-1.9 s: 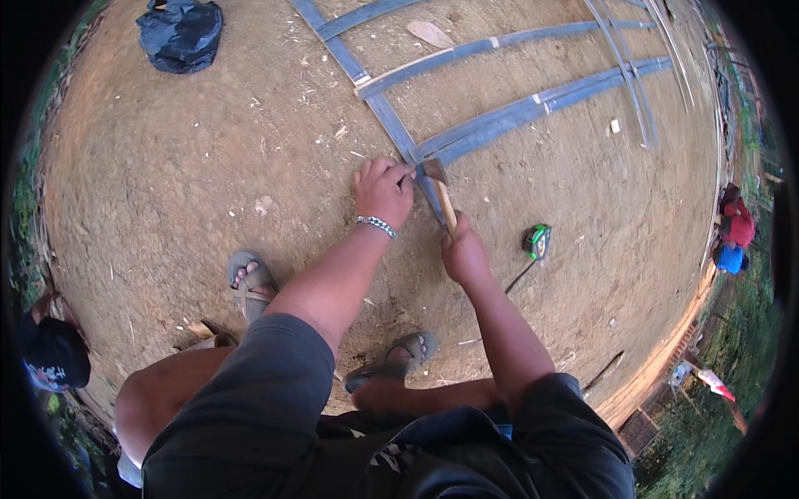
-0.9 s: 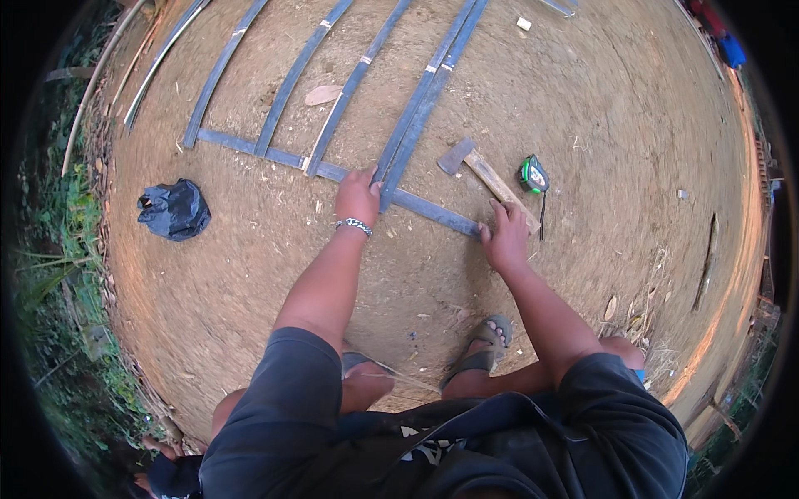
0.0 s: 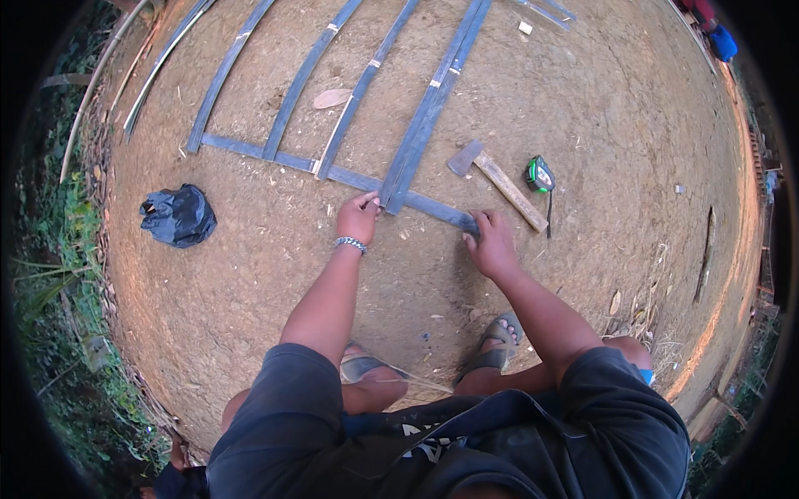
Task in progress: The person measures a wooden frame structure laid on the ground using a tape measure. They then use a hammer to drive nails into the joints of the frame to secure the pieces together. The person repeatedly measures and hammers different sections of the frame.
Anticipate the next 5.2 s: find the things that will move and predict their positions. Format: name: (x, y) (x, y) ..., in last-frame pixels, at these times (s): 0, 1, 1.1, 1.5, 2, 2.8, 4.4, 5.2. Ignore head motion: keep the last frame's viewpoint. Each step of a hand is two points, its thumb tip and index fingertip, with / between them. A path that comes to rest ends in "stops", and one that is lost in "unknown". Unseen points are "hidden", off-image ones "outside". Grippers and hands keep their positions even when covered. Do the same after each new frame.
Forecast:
left hand: (378, 201)/(376, 194) (381, 204)/(380, 200) (381, 204)/(380, 201) (381, 206)/(381, 202) (382, 207)/(379, 202) (404, 213)/(380, 193) (421, 266)/(391, 235) (412, 293)/(393, 270)
right hand: (468, 238)/(474, 211) (421, 220)/(424, 194) (420, 220)/(423, 194) (415, 216)/(416, 189) (413, 194)/(401, 173) (420, 191)/(403, 174) (418, 187)/(398, 173) (415, 188)/(396, 172)

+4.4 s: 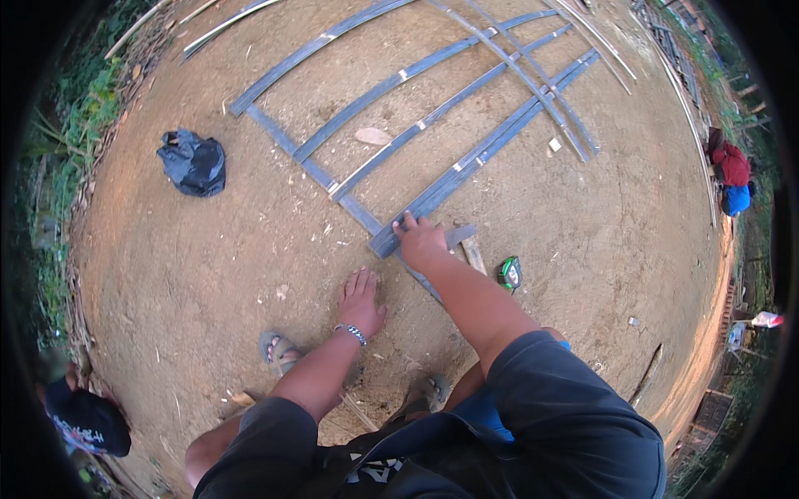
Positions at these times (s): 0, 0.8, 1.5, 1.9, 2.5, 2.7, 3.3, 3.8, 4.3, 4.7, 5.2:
long dark bamboo slat: (327, 36) (327, 36) (327, 36) (327, 36) (327, 36) (327, 36) (327, 36) (327, 36) (327, 36) (327, 36) (302, 55)
left hand: (384, 308)/(370, 272) (367, 328)/(359, 301) (354, 345)/(342, 342) (341, 420)/(333, 379) (383, 430)/(390, 381) (386, 428)/(396, 379) (390, 421)/(395, 377) (335, 349)/(325, 293) (218, 137)/(215, 131) (234, 127)/(218, 118) (249, 107)/(230, 106)
right hand: (410, 243)/(399, 223) (407, 243)/(397, 222) (405, 240)/(398, 220) (405, 242)/(396, 217) (454, 269)/(451, 255) (437, 296)/(434, 285) (439, 295)/(443, 279) (407, 281)/(414, 265) (407, 286)/(424, 265) (406, 286)/(426, 273) (412, 284)/(430, 275)

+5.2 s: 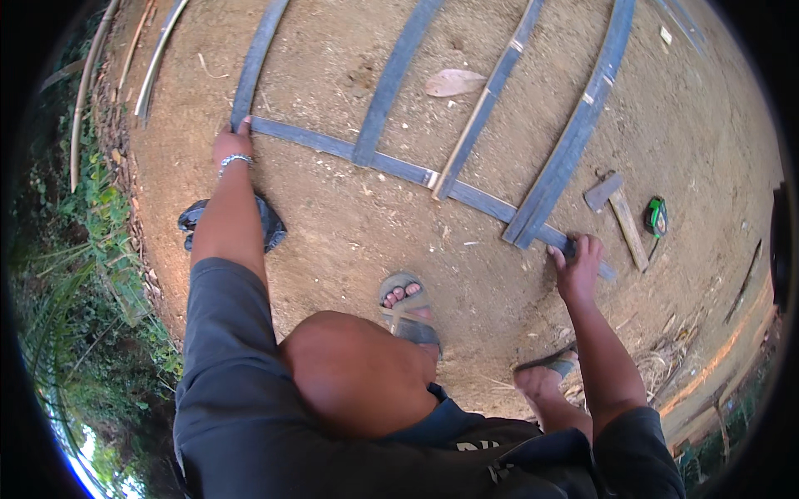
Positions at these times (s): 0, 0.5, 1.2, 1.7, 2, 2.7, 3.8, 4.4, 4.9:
short dark bamboo slat: (467, 195) (472, 199) (465, 201) (467, 204) (465, 210) (501, 232) (482, 214) stops
long dark bamboo slat: (270, 22) (281, 5) (264, 26) (266, 29) (266, 13) outside stops
left hand: (250, 116)/(228, 127) (246, 116)/(226, 127) (250, 116)/(231, 123) (256, 118)/(234, 119) (258, 129)/(236, 120) (523, 201)/(511, 176) (526, 187)/(515, 189) stops
right hand: (553, 252)/(572, 237) (548, 253)/(569, 240) (551, 254)/(570, 240) (552, 258)/(571, 241) (549, 256)/(566, 234) (536, 260)/(557, 225) (534, 293)/(557, 237) unknown

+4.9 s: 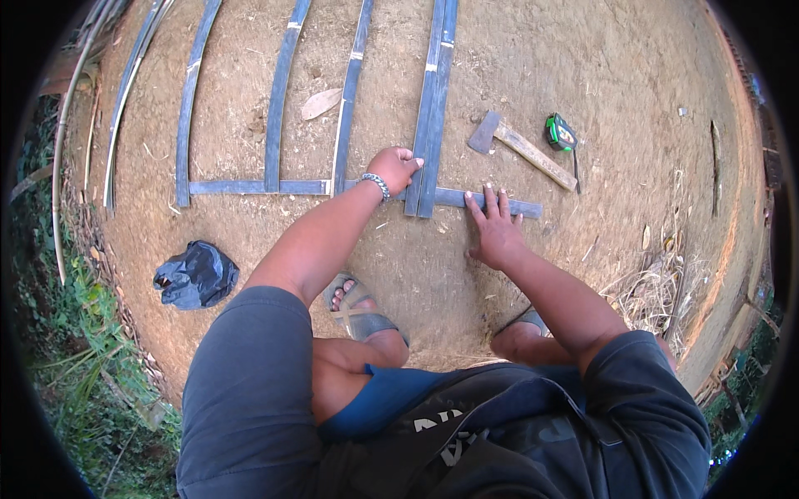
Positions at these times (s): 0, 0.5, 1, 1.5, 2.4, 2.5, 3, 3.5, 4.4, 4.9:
left hand: (423, 162)/(416, 167) (421, 164)/(411, 168) (411, 189)/(414, 156) (410, 220)/(414, 164) (427, 218)/(413, 165) (427, 218)/(413, 166) (426, 219)/(410, 172) (433, 213)/(403, 202) (434, 213)/(405, 202) (419, 236)/(404, 231)

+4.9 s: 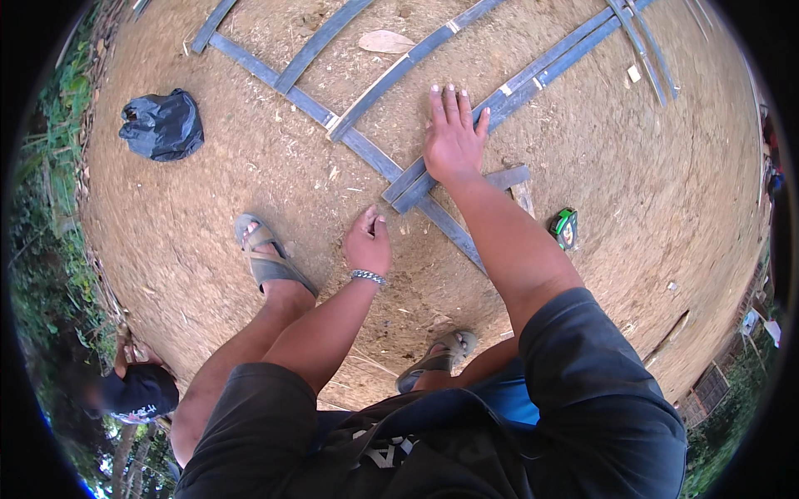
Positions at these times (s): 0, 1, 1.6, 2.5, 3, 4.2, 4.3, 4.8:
wooden-handled hatchet: (521, 195) (521, 195) (521, 195) (517, 194) (525, 202) (525, 223) (522, 222) (518, 226)
black plastic bag: (162, 125) (162, 125) (162, 125) (162, 125) (162, 128) (182, 120) stops
left hand: (381, 218)/(372, 204) (397, 204)/(396, 181) (409, 253)/(397, 218) (219, 227)/(217, 200) (153, 131)/(152, 124) (170, 116)/(175, 110) (173, 117)/(178, 111) (170, 123)/(172, 114)
right hand: (433, 124)/(437, 88) (435, 124)/(435, 88) (432, 118)/(438, 84) (516, 241)/(527, 211) (523, 242)/(537, 214) (498, 249)/(519, 245) (496, 250)/(518, 245) (491, 252)/(512, 246)

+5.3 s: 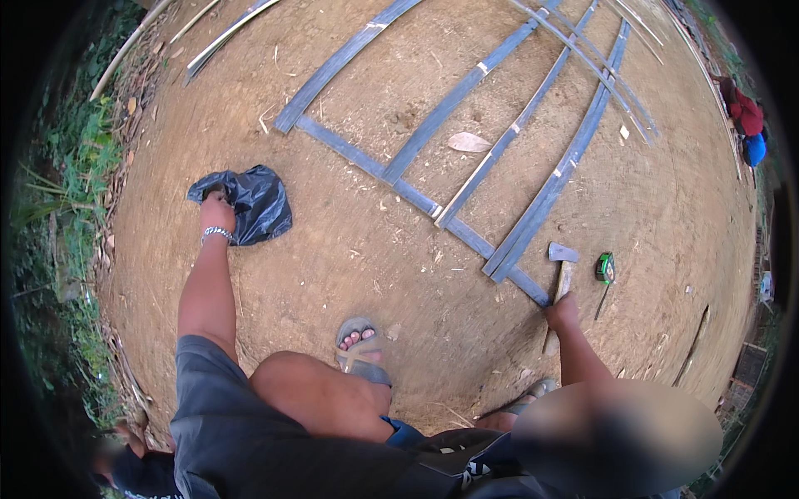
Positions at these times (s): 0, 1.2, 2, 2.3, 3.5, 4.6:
wooden-handled hatchet: (563, 278) (562, 280) (581, 268) (581, 268) (581, 268) (574, 263)
left hand: (221, 200)/(222, 195) (325, 216)/(323, 213) (467, 257)/(462, 260) (470, 259)/(465, 260) (470, 259)/(464, 260) (459, 263)/(452, 261)
right hand: (548, 309)/(563, 298) (548, 304)/(561, 296) (532, 279)/(553, 255) (486, 283)/(511, 250) (483, 281)/(510, 249) (571, 303)/(580, 275)

